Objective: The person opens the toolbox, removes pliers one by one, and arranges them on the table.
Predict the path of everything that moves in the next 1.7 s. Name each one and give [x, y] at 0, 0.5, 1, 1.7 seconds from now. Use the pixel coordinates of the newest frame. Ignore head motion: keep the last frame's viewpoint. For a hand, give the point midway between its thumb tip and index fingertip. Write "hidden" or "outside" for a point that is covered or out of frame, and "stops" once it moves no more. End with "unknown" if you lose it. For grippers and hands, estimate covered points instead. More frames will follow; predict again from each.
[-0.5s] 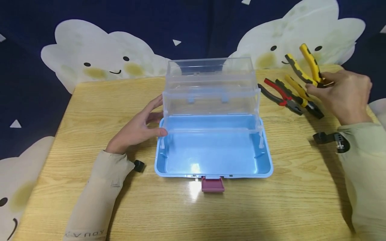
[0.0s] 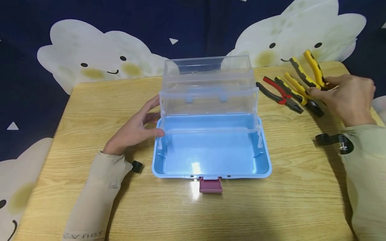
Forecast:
yellow and black handled pliers: [314, 76] [319, 81] [318, 86] [316, 90]
right hand: [321, 85] [326, 92] [328, 96] [327, 99]

